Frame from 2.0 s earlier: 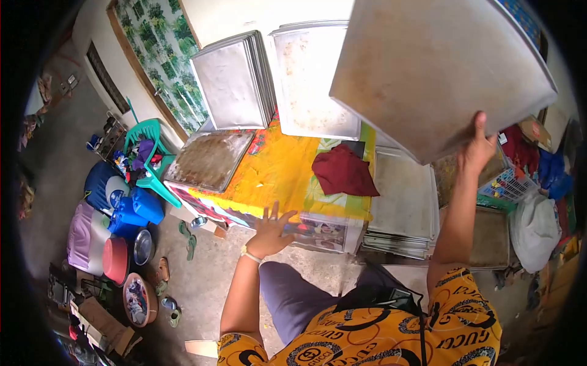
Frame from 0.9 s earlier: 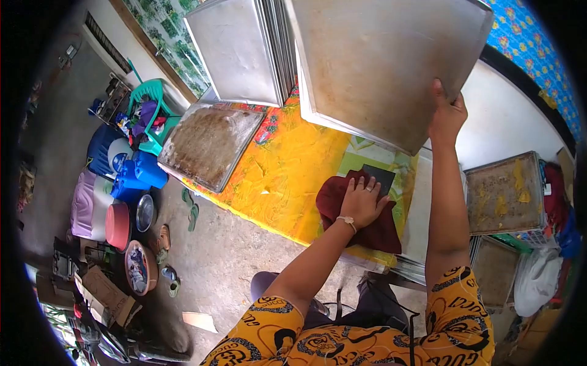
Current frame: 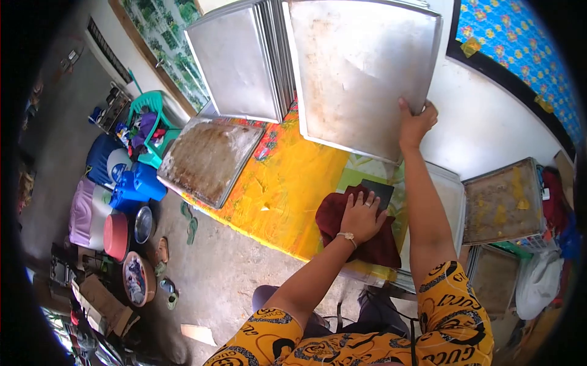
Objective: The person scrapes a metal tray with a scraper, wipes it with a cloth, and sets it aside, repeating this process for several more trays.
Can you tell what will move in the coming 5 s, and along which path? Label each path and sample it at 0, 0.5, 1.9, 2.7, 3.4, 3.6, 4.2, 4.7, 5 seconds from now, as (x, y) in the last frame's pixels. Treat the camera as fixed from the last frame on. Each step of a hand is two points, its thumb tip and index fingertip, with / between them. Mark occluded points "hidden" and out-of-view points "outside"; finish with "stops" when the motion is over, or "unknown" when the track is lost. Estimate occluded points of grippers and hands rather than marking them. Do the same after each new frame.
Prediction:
dark red cloth: (356, 227) (356, 227) (356, 227) (356, 227) (356, 227) (347, 225) (322, 207) (286, 155) (282, 156)
left hand: (384, 212)/(376, 197) (384, 212)/(377, 196) (324, 134)/(290, 115) (288, 336)/(282, 321) (302, 338)/(290, 320) (272, 309)/(260, 297) (283, 302)/(275, 292) (277, 297)/(271, 289) (275, 296)/(270, 288)
right hand: (398, 101)/(425, 100) (382, 142)/(418, 132) (382, 146)/(412, 131) (440, 287)/(441, 287) (393, 272)/(410, 245) (341, 265)/(355, 226) (293, 220)/(303, 197) (266, 145)/(273, 132) (255, 163)/(262, 152)

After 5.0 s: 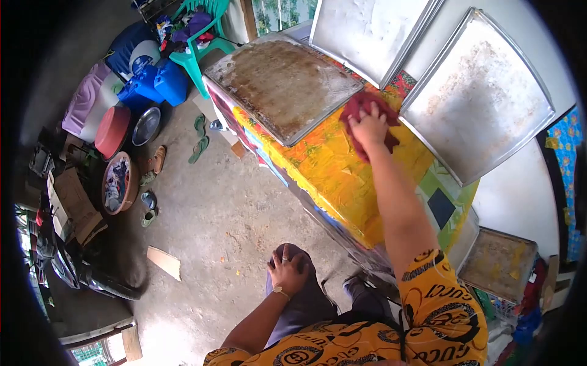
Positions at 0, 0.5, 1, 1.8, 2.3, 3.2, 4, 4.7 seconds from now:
dark red cloth: (369, 123) (329, 156) (371, 242) (408, 352) (423, 326) (436, 189) (390, 260) (428, 276)
dark flat scraper: (441, 208) (441, 208) (441, 208) (441, 209) (431, 211) (258, 285) (279, 272) (301, 277)
left hand: (307, 268)/(301, 256) (306, 268)/(300, 257) (303, 275)/(298, 264) (433, 234)/(454, 206) (430, 229)/(442, 200) (273, 302)/(254, 287) (296, 296)/(271, 272) (316, 298)/(292, 277)
right hand: (351, 117)/(360, 109) (327, 151)/(331, 142) (383, 272)/(389, 265) (423, 350)/(422, 350) (440, 328)/(438, 324) (430, 190)/(446, 180) (398, 296)/(399, 286) (432, 308)/(442, 292)

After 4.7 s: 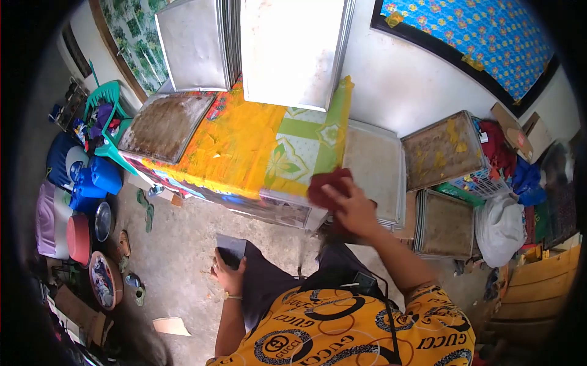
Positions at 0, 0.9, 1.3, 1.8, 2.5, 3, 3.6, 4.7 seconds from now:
dark red cloth: (330, 192) (348, 111) (378, 106) (349, 126) (324, 125) stops
dark flat scraper: (230, 251) (232, 241) (229, 241) (221, 243) (218, 244) (224, 240) (232, 241) (226, 250)
metal baking tray: (374, 169) (374, 169) (374, 169) (374, 169) (374, 169) (374, 169) (374, 169) (430, 166)
left hand: (245, 259)/(215, 248) (243, 255)/(216, 244) (242, 254)/(215, 245) (237, 255)/(210, 247) (233, 253)/(209, 247) (235, 249)/(213, 243) (240, 251)/(218, 245) (239, 255)/(214, 248)
right hand: (340, 211)/(327, 189) (357, 116)/(341, 105) (361, 99)/(365, 98) (350, 116)/(337, 109) (313, 125)/(320, 111) (390, 219)/(392, 221) (397, 222)/(394, 222) (461, 167)/(466, 170)

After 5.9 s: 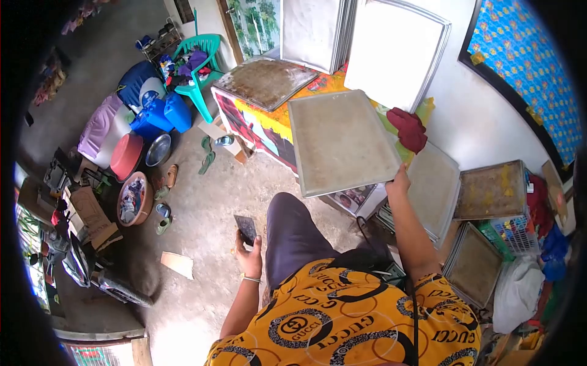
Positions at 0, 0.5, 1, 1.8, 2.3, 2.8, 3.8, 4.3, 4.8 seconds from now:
dark flat scraper: (246, 229) (282, 192) (308, 180) (345, 175) (341, 195) (321, 180) (316, 154) (331, 181) (313, 153)
left hand: (259, 237)/(240, 231) (291, 208)/(272, 189) (313, 201)/(295, 174) (339, 175)/(358, 183) (304, 200)/(312, 201) (304, 199)/(312, 193) (311, 202)/(319, 199) (318, 197)/(320, 187) (318, 200)/(317, 187)
right hand: (404, 162)/(399, 160) (435, 250)/(436, 253) (420, 272)/(418, 275) (348, 205)/(347, 178) (354, 212)/(345, 197) (331, 200)/(322, 187) (322, 165)/(315, 155) (345, 189)/(329, 176) (319, 163)/(306, 152)

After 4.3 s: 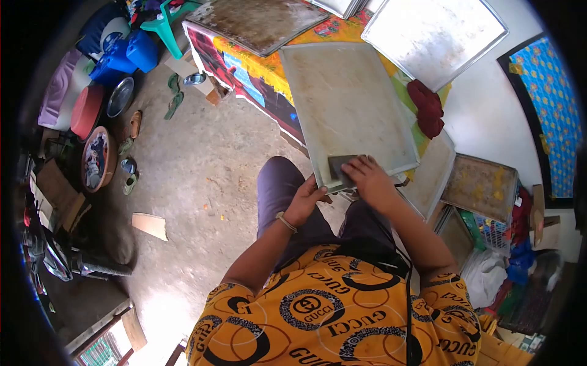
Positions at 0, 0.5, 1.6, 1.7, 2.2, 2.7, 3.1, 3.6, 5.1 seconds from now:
dark flat scraper: (345, 168) (323, 125) (322, 93) (327, 105) (402, 109) (383, 133) (380, 133) (381, 129) (385, 179)
left hand: (328, 187)/(328, 171) (326, 190)/(323, 170) (327, 189)/(326, 174) (328, 189)/(326, 176) (241, 228)/(239, 237) (255, 263)/(257, 267) (252, 267)/(254, 270) (254, 266)/(256, 267) (304, 243)/(292, 231)
right hand: (360, 181)/(344, 163) (329, 140)/(314, 124) (326, 102)/(312, 93) (337, 110)/(319, 99) (401, 122)/(402, 108) (383, 149)/(382, 124) (381, 148)/(378, 123) (383, 143)/(378, 119) (392, 193)/(382, 176)

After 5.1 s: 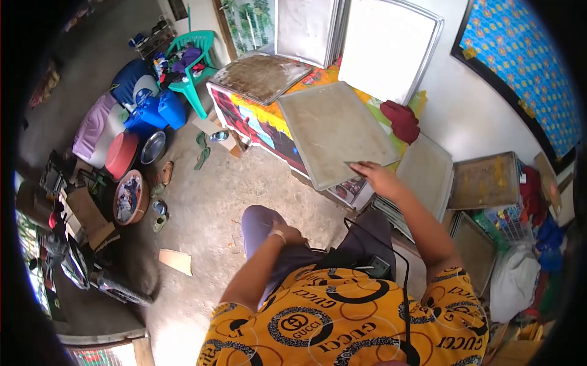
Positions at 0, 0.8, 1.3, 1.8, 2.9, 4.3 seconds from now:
dark flat scraper: (356, 167) (355, 179) (354, 178) (351, 179) (333, 188) (335, 190)
left hand: (305, 243)/(297, 237) (303, 237)/(292, 219) (272, 224)/(265, 226) (320, 208)/(323, 209) (311, 189)/(317, 192) (315, 193)/(321, 194)
right hand: (366, 178)/(352, 165) (361, 188)/(351, 176) (366, 188)/(350, 176) (359, 191)/(348, 176) (345, 193)/(330, 186) (351, 194)/(332, 187)

